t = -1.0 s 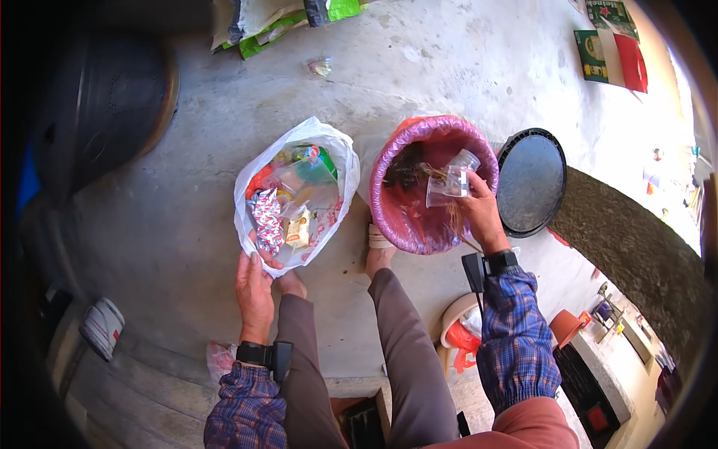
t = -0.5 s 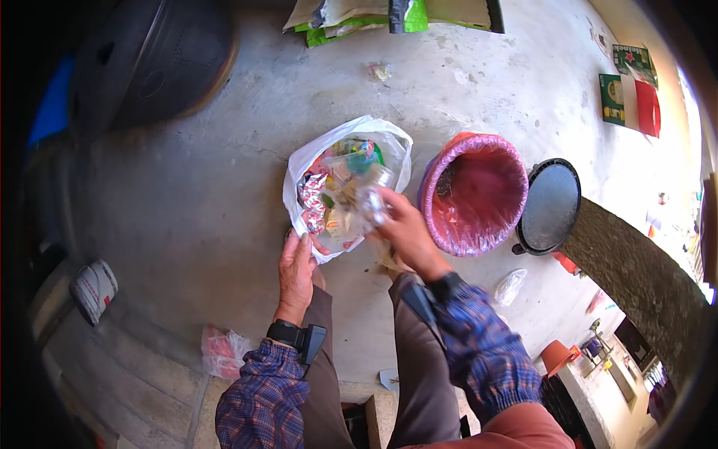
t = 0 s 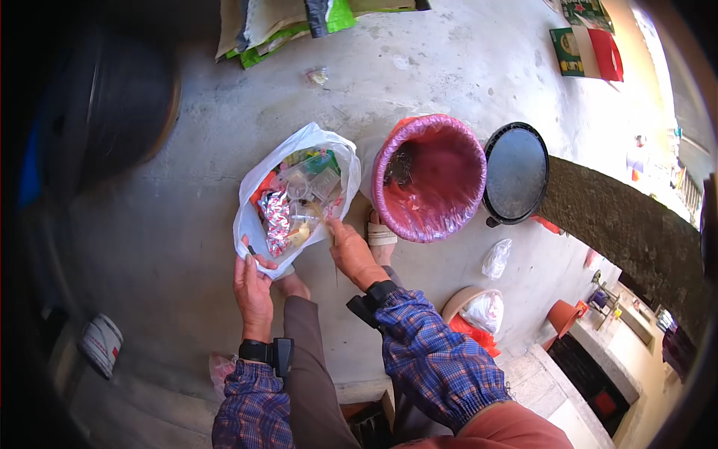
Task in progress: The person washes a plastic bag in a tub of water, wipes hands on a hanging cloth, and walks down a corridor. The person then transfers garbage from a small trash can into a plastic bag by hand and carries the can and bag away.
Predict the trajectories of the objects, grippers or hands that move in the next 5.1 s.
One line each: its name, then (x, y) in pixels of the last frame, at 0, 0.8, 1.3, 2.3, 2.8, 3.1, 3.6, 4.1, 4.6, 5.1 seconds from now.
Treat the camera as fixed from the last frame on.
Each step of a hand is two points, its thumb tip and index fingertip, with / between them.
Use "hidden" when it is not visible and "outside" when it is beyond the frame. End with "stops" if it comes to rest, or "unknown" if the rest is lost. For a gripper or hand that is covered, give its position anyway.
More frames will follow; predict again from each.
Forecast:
white plastic bag: (297, 199) (309, 194) (302, 196) (231, 228) (237, 203) (234, 196) (252, 203) (271, 212) (261, 224) (653, 127)
small trash can with pink liner: (429, 178) (429, 178) (429, 178) (429, 178) (429, 178) (429, 178) (429, 178) (427, 176) (481, 159) (603, 94)
clear plastic packaging with scraps: (315, 193) (330, 192) (324, 193) (239, 229) (246, 202) (245, 194) (267, 203) (285, 211) (276, 222) (640, 173)
thin dark stick: hidden hidden (415, 182) (252, 205) (294, 99) (276, 81) (361, 153) (445, 237) (518, 208) (590, 175)
small crumpled wrapper with yellow label: (319, 76) (319, 76) (319, 76) (319, 76) (319, 76) (299, 80) (266, 181) (301, 192) (304, 194) (577, 119)
left hand: (249, 258)/(247, 239) (263, 254)/(259, 236) (259, 254)/(257, 236) (196, 270)/(206, 256) (196, 272)/(205, 259) (196, 252)/(205, 237) (196, 253)/(201, 234) (209, 261)/(216, 246) (189, 280)/(199, 254) unknown
right hand: (333, 243)/(328, 219) (394, 186)/(393, 179) (428, 194)/(424, 187) (292, 214)/(291, 206) (315, 95)/(316, 89) (303, 86)/(300, 75) (338, 221)/(336, 206) (406, 221)/(407, 226) (462, 225)/(462, 228) (603, 162)/(600, 169)

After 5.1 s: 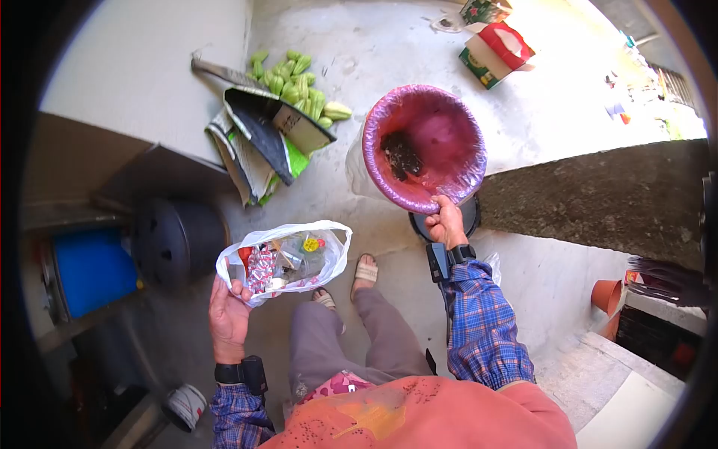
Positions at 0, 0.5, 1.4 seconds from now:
white plastic bag: (285, 260) (338, 68) outside
small trash can with pink liner: (423, 148) (458, 100) (518, 89)
clear plastic packaging with scraps: (296, 260) (350, 74) outside
thin dark stick: (467, 191) (507, 137) (546, 127)
small crumpled wrapper with yellow label: (312, 242) (374, 75) outside
left hand: (223, 282)/(228, 260) (249, 46)/(268, 46) outside
right hand: (434, 195)/(437, 198) (468, 138)/(469, 145) (516, 115)/(515, 121)

